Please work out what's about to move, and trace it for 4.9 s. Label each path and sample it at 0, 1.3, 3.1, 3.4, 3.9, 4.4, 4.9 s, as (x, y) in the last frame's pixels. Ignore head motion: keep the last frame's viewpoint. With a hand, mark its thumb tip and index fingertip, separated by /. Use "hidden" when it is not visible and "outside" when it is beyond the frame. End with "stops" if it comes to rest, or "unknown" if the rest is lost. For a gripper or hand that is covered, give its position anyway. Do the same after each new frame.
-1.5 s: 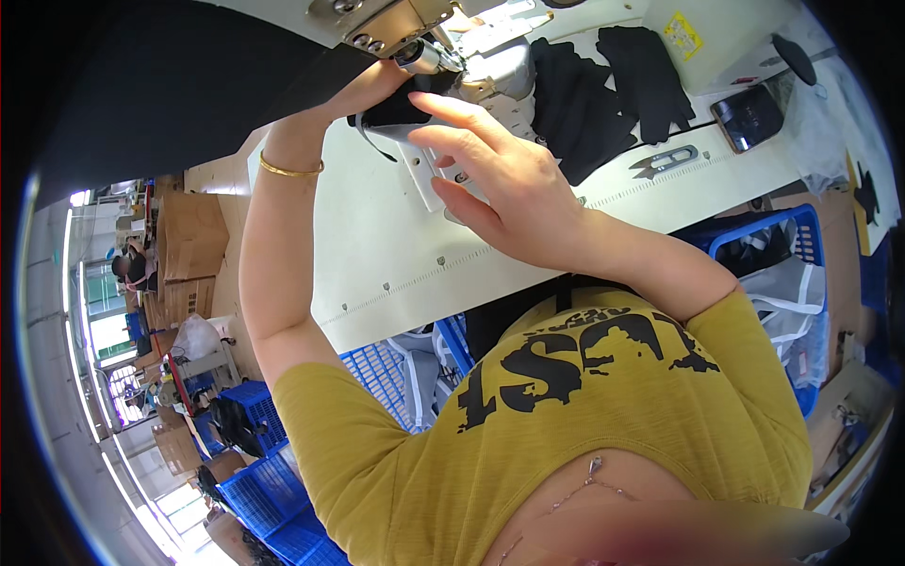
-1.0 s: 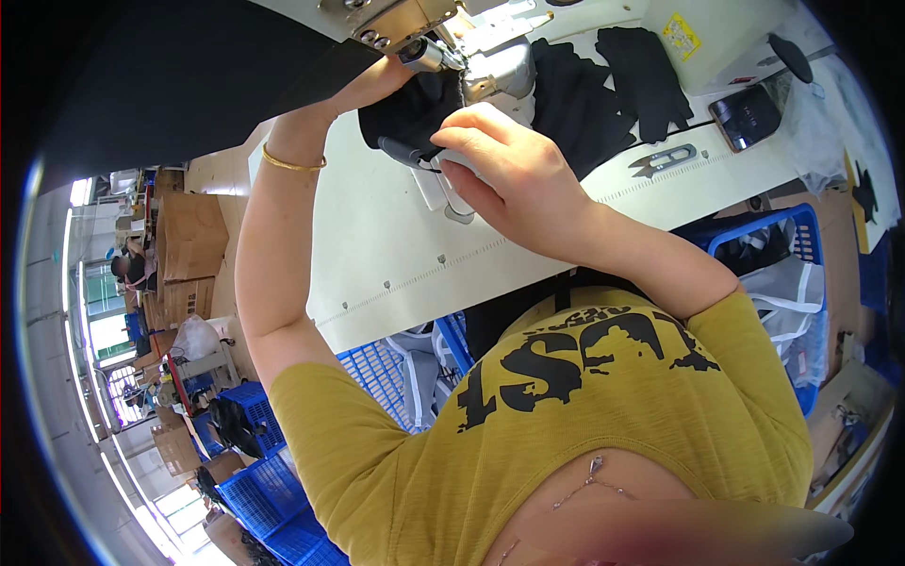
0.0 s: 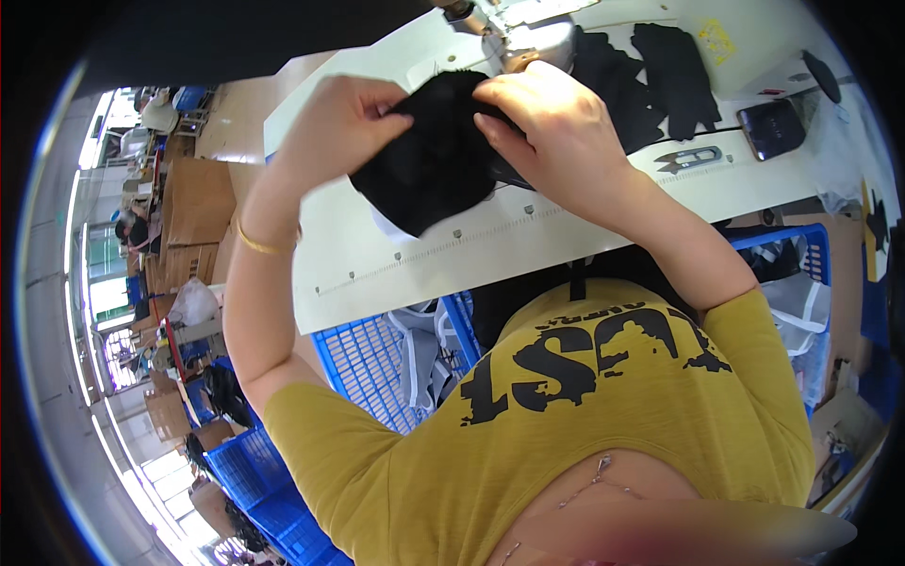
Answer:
black and grey fabric shoe upper: (431, 153) (507, 228) (496, 227) (499, 230) (512, 228) stops
left hand: (405, 120)/(396, 114) (498, 213)/(497, 195) (470, 170)/(480, 173) (473, 199)/(472, 202) (477, 204)/(473, 192) (470, 224)/(464, 218) (479, 209)/(477, 190)
right hand: (488, 121)/(484, 96) (519, 161)/(535, 147) (534, 206)/(516, 198) (533, 211)/(517, 201) (515, 205)/(519, 189) (526, 212)/(528, 198) (515, 215)/(519, 199)

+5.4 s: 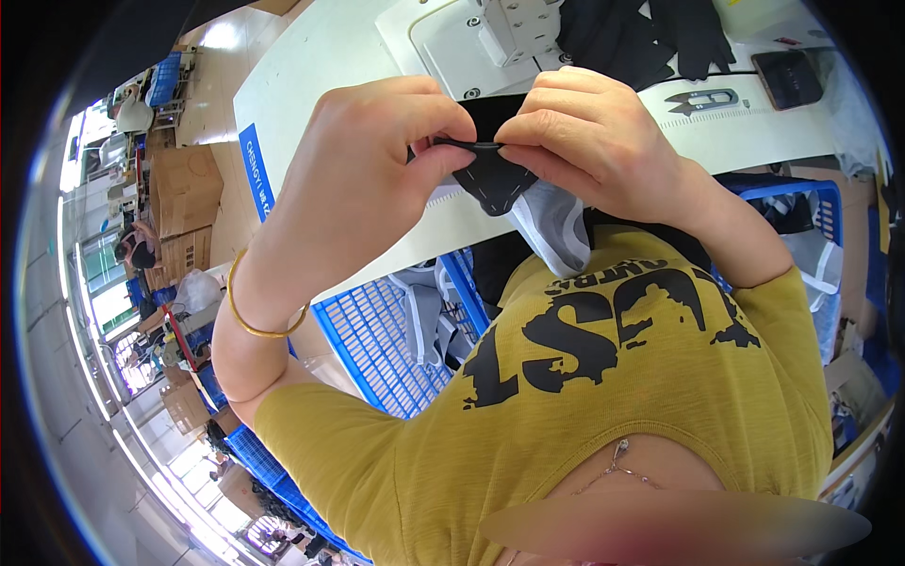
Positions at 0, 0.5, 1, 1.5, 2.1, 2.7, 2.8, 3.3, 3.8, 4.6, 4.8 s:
black and grey fabric shoe upper: (512, 181) (519, 148) (502, 140) (507, 154) (517, 172) (495, 149) (495, 149) (490, 149) (499, 160) (499, 144) (501, 139)
left hand: (461, 156)/(461, 136) (435, 107)/(426, 87) (468, 110)/(475, 125) (489, 146)/(485, 137) (492, 113)/(478, 101) (415, 88)/(407, 77) (416, 89)/(409, 78) (400, 80)/(395, 73) (402, 86)/(402, 82) (493, 135)/(489, 130) (484, 128)/(485, 128)
right hand: (512, 158)/(520, 140) (529, 130)/(537, 113) (522, 140)/(530, 121) (505, 134)/(506, 112) (513, 122)/(512, 105) (523, 117)/(522, 101) (524, 118)/(522, 102) (528, 131)/(532, 105) (513, 111)/(511, 95) (501, 107)/(511, 99) (502, 94)/(513, 83)

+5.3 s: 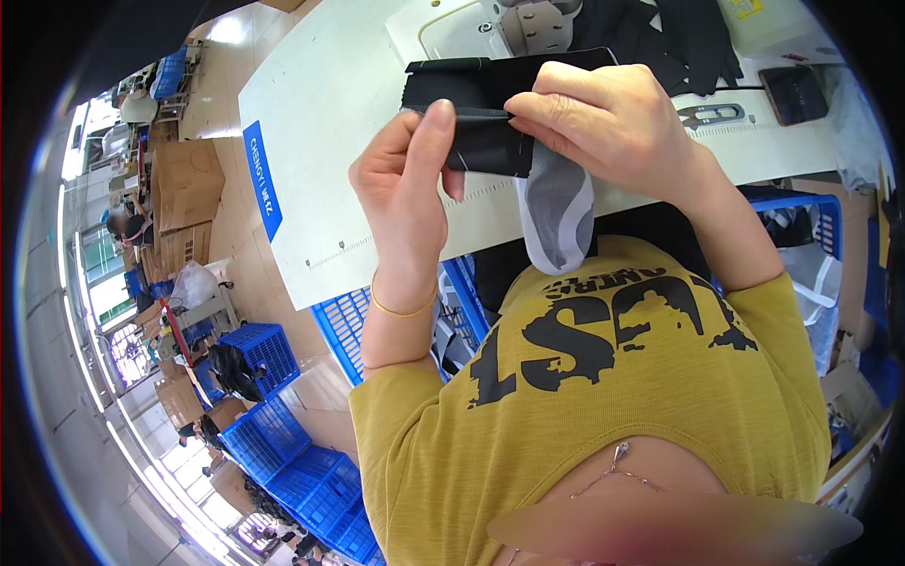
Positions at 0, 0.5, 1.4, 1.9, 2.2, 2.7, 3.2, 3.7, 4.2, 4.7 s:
black and grey fabric shoe upper: (515, 153) (514, 147) (520, 141) (502, 114) (503, 97) (504, 98) (506, 100) (518, 110) (532, 114) (538, 109)
left hand: (448, 118)/(456, 122) (453, 125)/(436, 118) (458, 84)/(447, 64) outside outside outside (484, 49)/(474, 9) (495, 48)/(517, 20) (512, 48)/(533, 19) (510, 51)/(525, 27)
right hand: (529, 125)/(525, 105) (531, 121)/(527, 101) (538, 108)/(545, 102) (537, 36)/(533, 56) (541, 16)/(533, 31) (541, 17)/(531, 29) (536, 35)/(521, 40) (544, 51)/(524, 45) (558, 46)/(533, 43) (552, 48)/(526, 47)

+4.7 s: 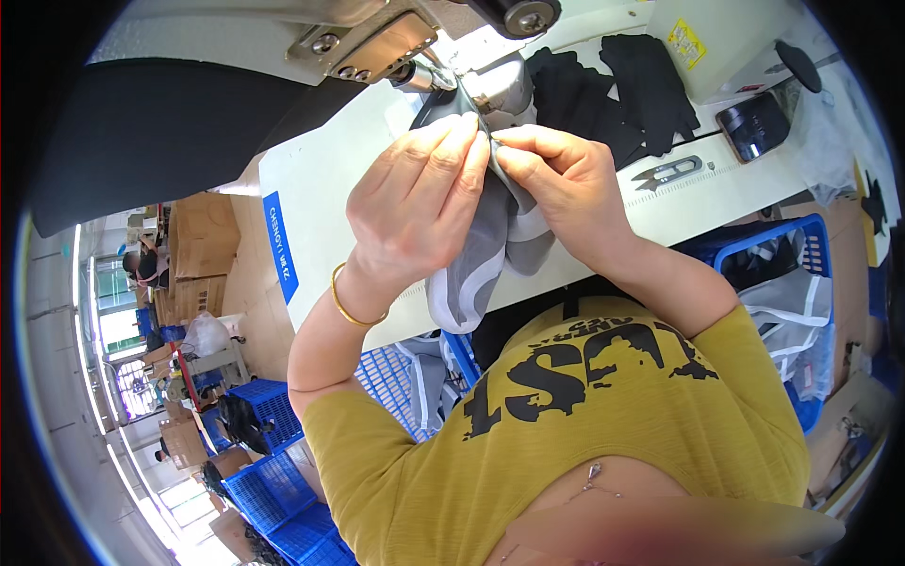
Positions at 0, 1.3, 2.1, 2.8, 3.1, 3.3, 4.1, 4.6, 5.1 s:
black and grey fabric shoe upper: (492, 205) (469, 190) (477, 189) (475, 183) (477, 171) (433, 175) (447, 282) (477, 333) (486, 301)
left hand: (469, 160)/(476, 139) (441, 120)/(450, 113) (447, 149)/(456, 117) (452, 145)/(465, 103) (446, 202)/(452, 152) (525, 285)/(500, 238) (373, 240)/(388, 231) (494, 314)/(493, 294) (492, 248)/(497, 255)
right hand: (500, 152)/(483, 152) (484, 131)/(477, 129) (481, 130)/(475, 133) (485, 128)/(474, 123) (491, 131)/(483, 125) (482, 160)/(481, 148) (514, 285)/(479, 249) (518, 325)/(466, 190) (566, 306)/(524, 265)

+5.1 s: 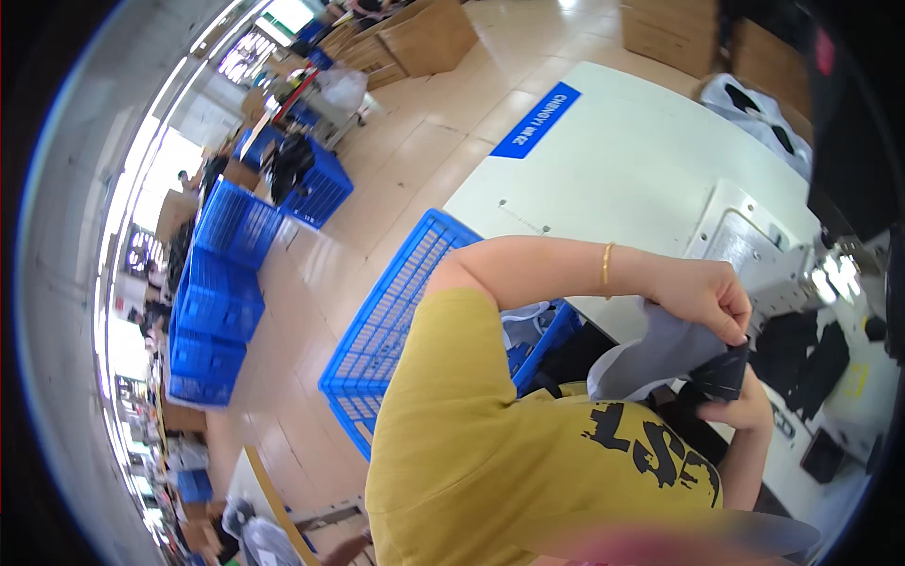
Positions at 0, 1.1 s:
black and grey fabric shoe upper: (672, 357) (665, 377)
left hand: (734, 345)/(724, 349) (743, 395)/(737, 387)
right hand: (698, 417)/(696, 365) (699, 344)/(678, 318)

